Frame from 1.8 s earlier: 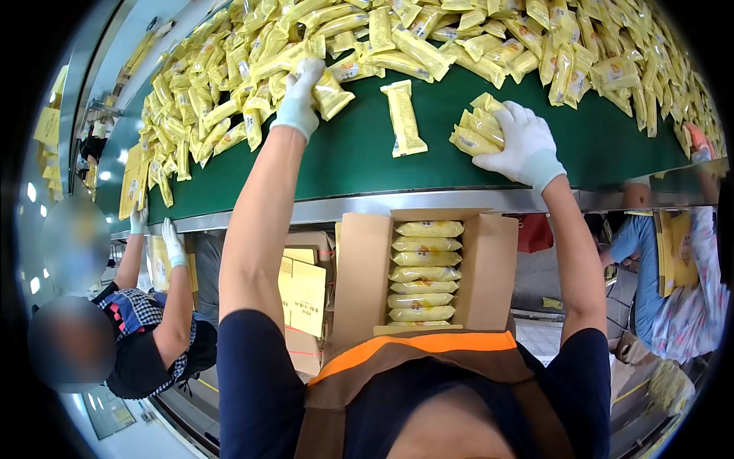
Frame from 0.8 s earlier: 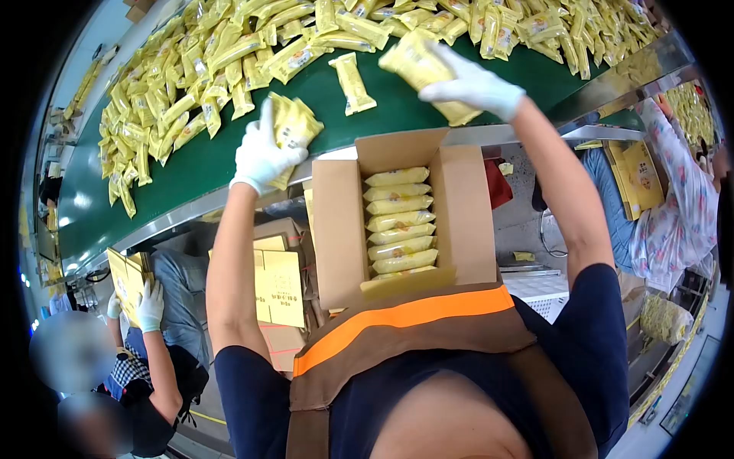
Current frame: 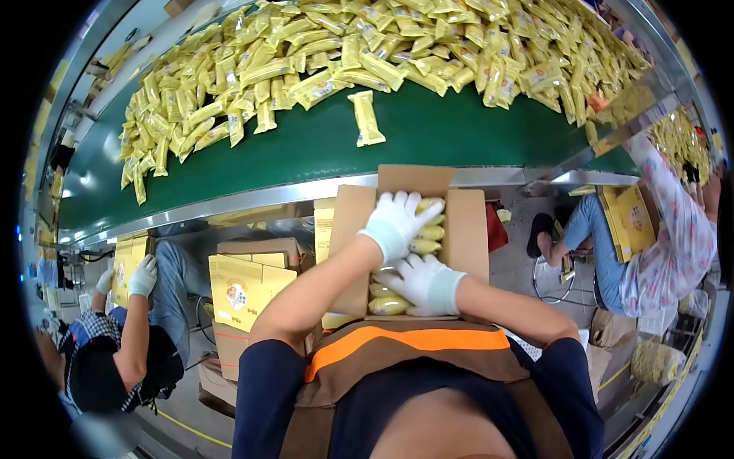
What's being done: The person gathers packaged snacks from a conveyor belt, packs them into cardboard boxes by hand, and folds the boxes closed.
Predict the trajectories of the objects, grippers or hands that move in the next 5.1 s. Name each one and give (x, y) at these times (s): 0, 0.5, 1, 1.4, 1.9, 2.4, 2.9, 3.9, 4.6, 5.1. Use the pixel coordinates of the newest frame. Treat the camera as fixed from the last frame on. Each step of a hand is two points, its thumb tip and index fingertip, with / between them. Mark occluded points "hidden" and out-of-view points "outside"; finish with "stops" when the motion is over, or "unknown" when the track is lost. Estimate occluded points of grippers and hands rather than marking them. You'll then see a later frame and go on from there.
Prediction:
yellow cardboard box: (411, 250) (411, 250) (411, 250) (411, 250) (411, 250) (411, 250) (411, 250) (430, 249) (640, 76) hidden
bunch of yellow snack packets: (396, 289) (414, 260) (414, 260) (414, 260) (414, 260) (414, 260) (414, 260) hidden hidden hidden
bunch of yellow snack packets: hidden hidden (356, 57) (356, 67) (333, 85) (311, 109) (312, 111) (498, 244) (653, 43) hidden
bunch of yellow snack packets: hidden hidden (401, 125) (401, 126) (394, 130) (398, 128) (408, 131) (425, 268) (425, 268) hidden
left hand: (411, 245)/(438, 203) (390, 119)/(386, 92) (324, 124)/(334, 93) (298, 127)/(309, 103) (298, 136)/(292, 113) (288, 140)/(274, 133) (302, 158)/(291, 122) (426, 239)/(445, 208) (380, 196)/(377, 180) (414, 249)/(410, 223)
right hand: (409, 310)/(383, 278) (407, 62)/(406, 56) (395, 104)/(384, 83) (394, 83)/(391, 76) (405, 127)/(408, 114) (388, 125)/(399, 122) (418, 154)/(407, 116) (482, 245)/(468, 239) (667, 164)/(688, 154) unknown

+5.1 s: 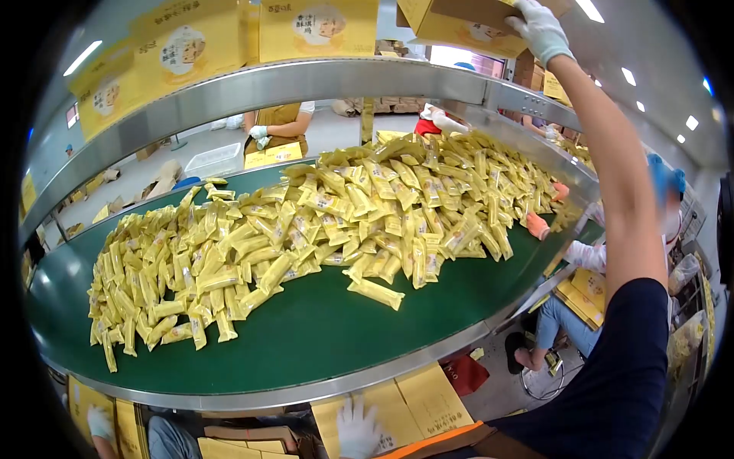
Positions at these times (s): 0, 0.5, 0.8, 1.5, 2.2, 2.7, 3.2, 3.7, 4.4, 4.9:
yellow cardboard box: (468, 21) (410, 39) (429, 45) hidden hidden hidden hidden hidden hidden hidden
yellow cardboard box: (392, 413) (392, 413) (392, 413) (393, 421) (400, 420) (432, 422) (437, 427) (433, 424) (418, 413) (420, 410)
left hand: (382, 426)/(372, 406) (384, 424)/(376, 406) (369, 422)/(353, 406) (346, 444)/(329, 428) (345, 425)/(339, 406) (430, 418)/(440, 403) (481, 411)/(465, 378) (370, 426)/(364, 401) (419, 426)/(418, 394) (381, 400)/(363, 373)
right hand: (511, 22)/(517, 12) (445, 32)/(443, 29) (384, 293)/(373, 283) (467, 401)/(464, 383) (466, 388)/(472, 383) (442, 415)/(435, 410) (469, 398)/(459, 388) (496, 402)/(472, 389) (449, 419)/(442, 396) (463, 313)/(458, 295)

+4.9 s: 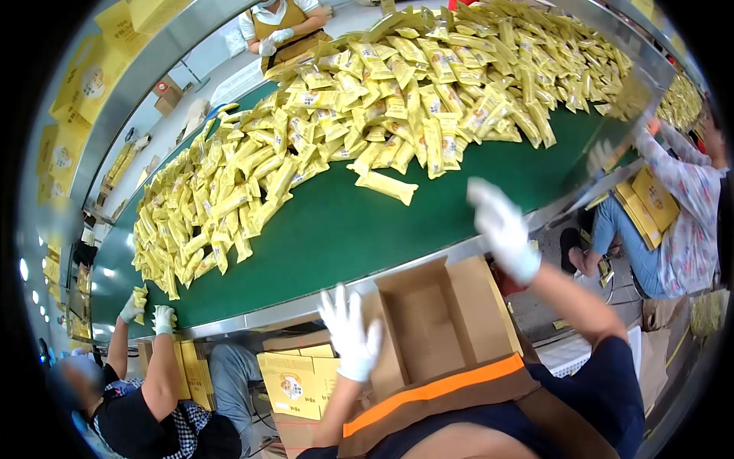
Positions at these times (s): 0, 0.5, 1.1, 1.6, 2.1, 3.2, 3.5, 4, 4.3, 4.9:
bunch of yellow snack packets: hidden hidden hidden (324, 262) (356, 234) (331, 253) (331, 267) (305, 246) (398, 230) (375, 241)
bunch of yellow snack packets: hidden hidden (415, 219) (412, 214) (479, 177) (461, 166) (497, 194) (497, 195) (496, 195) (495, 186)
left hand: (376, 319)/(353, 290) (327, 232)/(288, 218) (351, 266)/(322, 235) (314, 272)/(317, 252) (347, 251)/(353, 220) (330, 260)/(319, 245) (339, 283)/(321, 251) (321, 256)/(303, 240) (417, 232)/(395, 225) (385, 262)/(369, 236)
right hand: (476, 217)/(471, 192) (343, 116)/(354, 95) (413, 216)/(391, 185) (428, 227)/(416, 206) (489, 183)/(474, 158) (456, 171)/(463, 150) (501, 214)/(503, 179) (501, 212)/(503, 180) (500, 212)/(503, 180) (500, 204)/(502, 172)

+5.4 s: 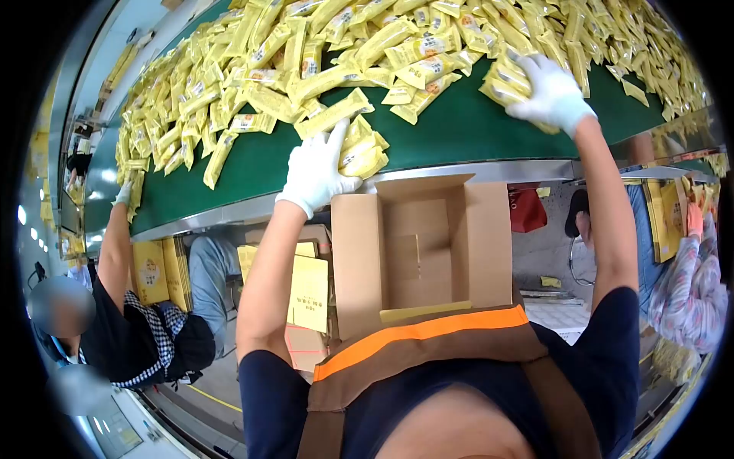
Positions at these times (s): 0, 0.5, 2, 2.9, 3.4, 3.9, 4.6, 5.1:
bunch of yellow snack packets: (359, 149) (352, 120) (425, 214) (445, 210) (442, 218) stops
bunch of yellow snack packets: (510, 86) (501, 138) (410, 289) (429, 277) (439, 270) stops
bunch of yellow snack packets: hidden hidden hidden hidden hidden (340, 130) (349, 119) (346, 125)
bunch of yellow snack packets: hidden hidden hidden hidden hidden (484, 128) (462, 136) (462, 136)
left hand: (354, 177)/(344, 118) (356, 150)/(347, 94) (420, 250)/(455, 202) (448, 245)/(458, 238) (370, 110)/(350, 70) (326, 158)/(324, 121) (345, 144)/(333, 107) (344, 136)/(328, 118)
right hand: (514, 107)/(517, 55) (508, 169)/(510, 117) (426, 291)/(395, 267) (441, 299)/(415, 293) (393, 65)/(387, 34) (506, 124)/(488, 106) (473, 153)/(476, 132) (465, 141)/(467, 125)

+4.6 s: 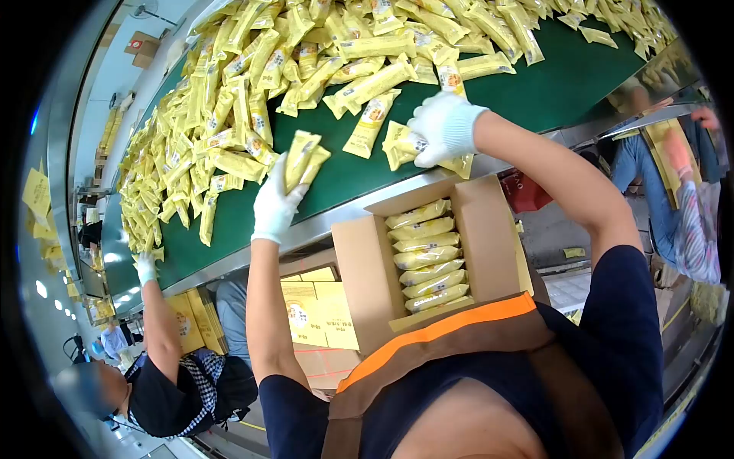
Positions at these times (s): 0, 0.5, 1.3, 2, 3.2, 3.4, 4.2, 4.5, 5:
bunch of yellow snack packets: (303, 161) (303, 167) (333, 125) (389, 121) (359, 147) (406, 104) (424, 127) (338, 163) (476, 219)
bunch of yellow snack packets: (413, 147) (411, 146) (437, 96) (482, 98) (495, 108) (495, 107) (448, 92) (476, 203) (464, 290)
left hand: (305, 186)/(286, 154) (301, 179)/(286, 164) (344, 150)/(322, 118) (392, 155)/(364, 109) (373, 184)/(339, 124) (414, 134)/(401, 75) (421, 166)/(394, 96) (341, 210)/(352, 143) (467, 251)/(474, 186)
right hand: (427, 162)/(428, 137) (414, 153)/(416, 133) (416, 77)/(444, 61) (497, 122)/(476, 69) (507, 130)/(501, 88) (509, 132)/(501, 88) (460, 118)/(452, 65) (520, 229)/(477, 188) (491, 305)/(457, 283)

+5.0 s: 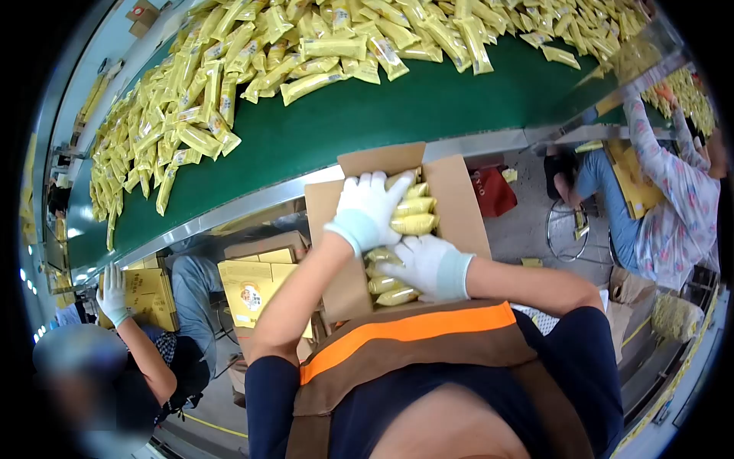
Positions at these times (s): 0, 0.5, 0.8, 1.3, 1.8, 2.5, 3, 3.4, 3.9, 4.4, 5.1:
yellow cardboard box: (397, 235) (397, 235) (397, 235) (397, 235) (397, 235) (397, 235) (397, 235) (397, 235) (397, 235) (397, 235) (410, 223)
bunch of yellow snack packets: (392, 275) (406, 245) (406, 245) (406, 245) (406, 245) (406, 245) (406, 245) (406, 245) (406, 245) hidden hidden
bunch of yellow snack packets: hidden hidden (324, 64) (321, 99) (300, 109) (282, 127) (271, 130) (277, 129) (262, 154) (448, 193) (447, 172)
bunch of yellow snack packets: hidden hidden hidden (415, 91) (400, 91) (416, 98) (350, 119) (371, 129) (420, 169) (412, 260) (410, 279)
left hand: (396, 237)/(408, 175) (378, 140)/(384, 110) (333, 101)/(312, 60) (300, 140)/(309, 112) (302, 128)/(288, 110) (288, 152)/(282, 120) (279, 138)/(272, 124) (298, 150)/(280, 126) (246, 135)/(268, 126) (414, 206)/(429, 170) (280, 170)/(284, 152)
right hand: (419, 293)/(384, 268) (360, 40)/(372, 12) (347, 93)/(333, 62) (432, 99)/(433, 75) (415, 105)/(422, 94) (437, 117)/(426, 80) (374, 132)/(348, 106) (399, 151)/(389, 124) (462, 200)/(420, 133) (428, 276)/(412, 242) (518, 234)/(476, 207)

